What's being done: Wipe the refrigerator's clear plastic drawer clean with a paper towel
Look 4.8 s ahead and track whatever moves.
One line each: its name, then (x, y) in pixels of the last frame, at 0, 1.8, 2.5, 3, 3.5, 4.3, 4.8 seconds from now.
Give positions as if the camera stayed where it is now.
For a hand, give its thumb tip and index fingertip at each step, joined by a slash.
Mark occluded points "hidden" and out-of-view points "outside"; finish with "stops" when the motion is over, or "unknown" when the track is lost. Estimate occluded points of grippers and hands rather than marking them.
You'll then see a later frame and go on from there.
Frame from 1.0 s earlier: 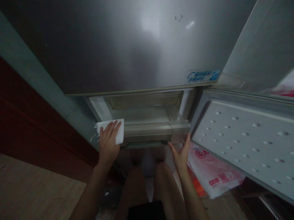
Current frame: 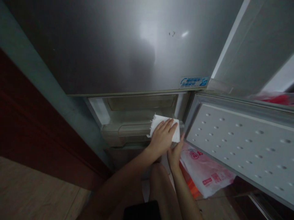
white paper towel: (165, 128) (165, 128) (110, 130) (152, 130) (168, 129) (117, 133) (169, 131)
left hand: (171, 133)/(176, 124) (170, 135)/(178, 125) (115, 136)/(120, 124) (156, 136)/(162, 123) (171, 135)/(178, 125) (123, 139)/(128, 124) (177, 136)/(180, 126)

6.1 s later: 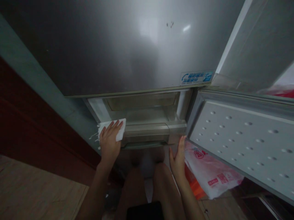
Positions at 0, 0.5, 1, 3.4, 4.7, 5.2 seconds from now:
white paper towel: (112, 130) (165, 128) (168, 127) (176, 132) (115, 137) (161, 138)
left hand: (117, 137)/(123, 123) (171, 133)/(177, 122) (172, 135)/(180, 125) (180, 140)/(189, 133) (123, 141)/(120, 131) (166, 143)/(171, 132)

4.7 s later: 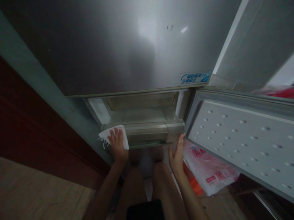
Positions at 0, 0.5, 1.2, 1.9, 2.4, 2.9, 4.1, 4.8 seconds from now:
white paper towel: (115, 136) (161, 137) (138, 138) (132, 135) (178, 134) (144, 136) (178, 130) (122, 138)
left hand: (123, 140)/(120, 131) (165, 141)/(170, 131) (141, 142)/(146, 132) (138, 139)/(137, 128) (181, 140)/(187, 130) (147, 142)/(151, 129) (184, 136)/(189, 126) (125, 143)/(129, 132)
right hand: (172, 146)/(181, 136) (171, 148)/(181, 138) (168, 151)/(174, 140) (169, 151)/(174, 140) unknown

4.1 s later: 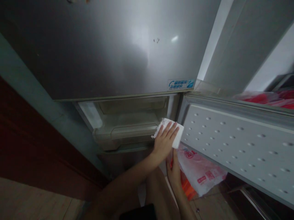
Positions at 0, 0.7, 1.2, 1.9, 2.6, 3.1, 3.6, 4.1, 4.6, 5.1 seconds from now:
white paper towel: (169, 132) (114, 141) (107, 134) (166, 128) (100, 131) (136, 130) (162, 129) (100, 143) (97, 148) (105, 149)
left hand: (174, 138)/(179, 128) (117, 147)/(121, 135) (113, 140)/(117, 126) (172, 132)/(175, 121) (102, 139)/(109, 125) (141, 136)/(145, 123) (166, 134)/(172, 124) (104, 152)/(104, 136) (99, 150)/(98, 149) (107, 148)/(110, 149)
right hand: (169, 160)/(176, 149) (175, 130)/(173, 120) (170, 131)/(174, 119) (167, 135)/(175, 122) (165, 135)/(173, 123) (165, 135)/(171, 123) (168, 139)/(173, 127) (171, 133)/(169, 123) (160, 128)/(155, 122) (159, 128)/(156, 122)

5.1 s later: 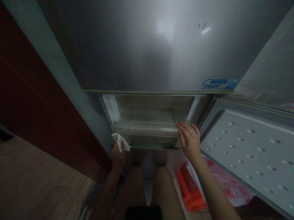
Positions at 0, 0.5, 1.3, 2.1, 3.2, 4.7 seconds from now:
white paper towel: (120, 142) (117, 139) (128, 141) (127, 142) (176, 151) (167, 144)
left hand: (122, 142)/(124, 143) (119, 138)/(120, 140) (132, 140)/(133, 142) (134, 148)/(132, 150) (182, 158)/(189, 154) (167, 148)/(177, 148)
right hand: (180, 132)/(176, 124) (179, 132)/(176, 124) (181, 133)/(176, 124) (191, 135)/(187, 126) (196, 136)/(188, 127) (199, 137)/(188, 127)

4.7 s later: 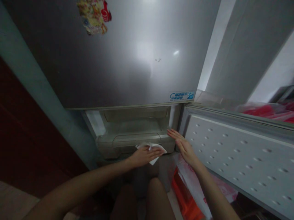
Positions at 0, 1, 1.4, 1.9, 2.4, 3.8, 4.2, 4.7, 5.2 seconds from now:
white paper towel: (153, 152) (133, 153) (147, 146) (127, 155) (125, 170) (118, 156) (121, 149) (121, 146) (124, 146)
clear plastic refrigerator drawer: (136, 140) (136, 140) (136, 140) (136, 140) (136, 140) (139, 137) (139, 133) stops
left hand: (152, 156)/(162, 154) (134, 157)/(144, 153) (149, 150)/(155, 144) (127, 161)/(135, 150) (124, 176)/(126, 164) (116, 155)/(118, 151) (119, 148)/(121, 146) (119, 147)/(122, 145) (122, 147)/(124, 145)
right hand: (175, 140)/(167, 133) (173, 142)/(167, 133) (172, 142)/(166, 133) (170, 143)/(167, 133) (168, 144)/(166, 133) (160, 156)/(169, 146) (159, 150)/(167, 140) (160, 147)/(167, 137) (159, 145)/(166, 135)

